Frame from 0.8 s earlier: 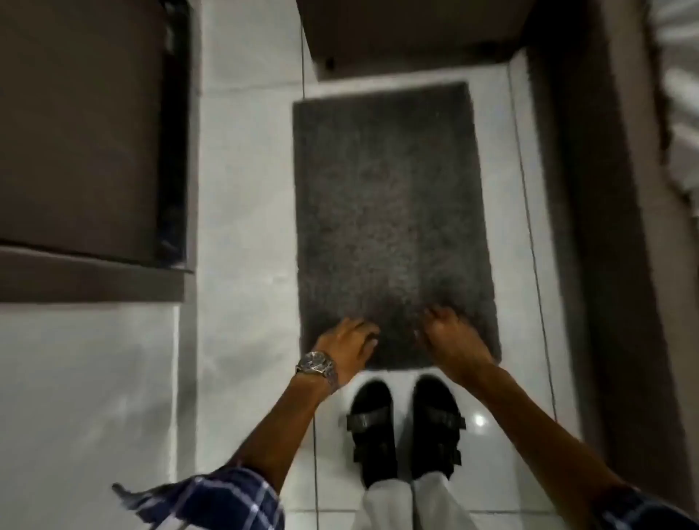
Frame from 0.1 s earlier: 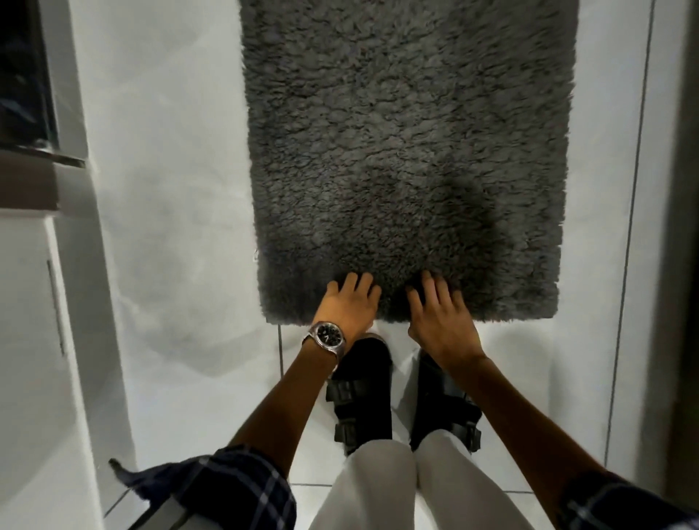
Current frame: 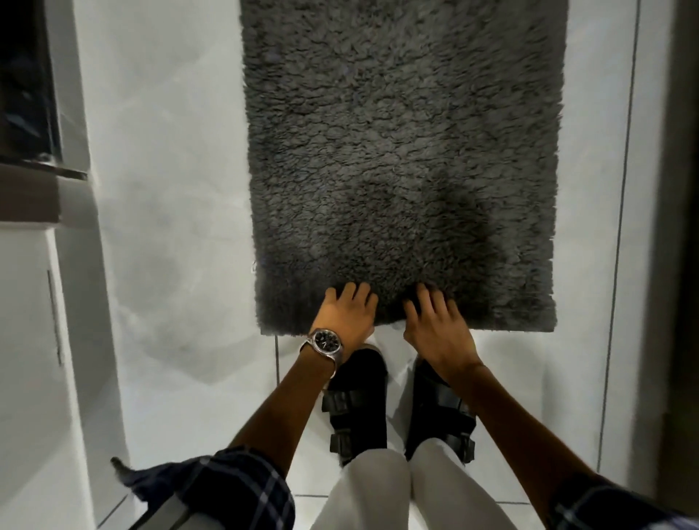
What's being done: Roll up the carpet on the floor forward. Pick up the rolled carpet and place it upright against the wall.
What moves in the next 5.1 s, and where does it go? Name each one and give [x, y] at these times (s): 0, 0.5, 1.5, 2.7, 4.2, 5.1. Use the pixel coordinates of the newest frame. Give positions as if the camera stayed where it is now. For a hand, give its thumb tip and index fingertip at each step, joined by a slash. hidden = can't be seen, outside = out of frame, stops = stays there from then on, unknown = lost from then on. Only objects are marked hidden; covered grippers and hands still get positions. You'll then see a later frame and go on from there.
gray shaggy carpet with cream backing: [403, 148] [401, 95] [406, 33] outside outside outside
left hand: [365, 320]/[361, 303] [368, 267]/[367, 250] [376, 153]/[358, 131] outside outside unknown
right hand: [424, 331]/[422, 315] [423, 245]/[422, 242] [408, 206]/[420, 158] outside outside unknown

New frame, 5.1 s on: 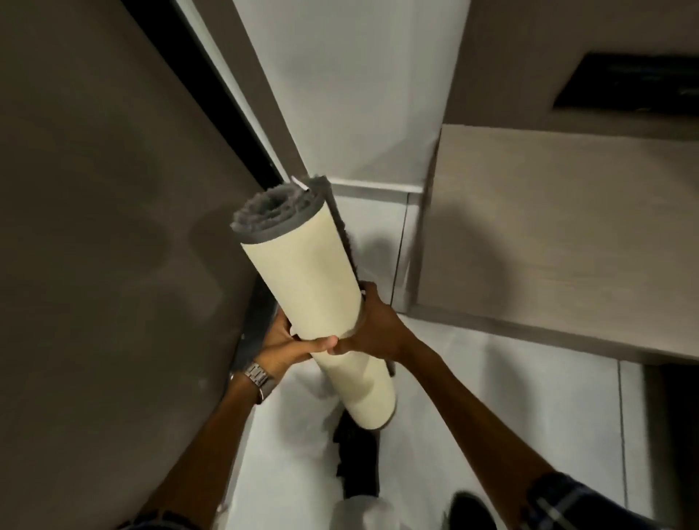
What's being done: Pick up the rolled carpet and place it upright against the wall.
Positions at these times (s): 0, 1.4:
gray shaggy carpet with cream backing: [322, 301] [395, 172]
left hand: [338, 345]/[314, 303] [386, 197]/[371, 150]
right hand: [326, 352]/[352, 286] [382, 200]/[396, 191]

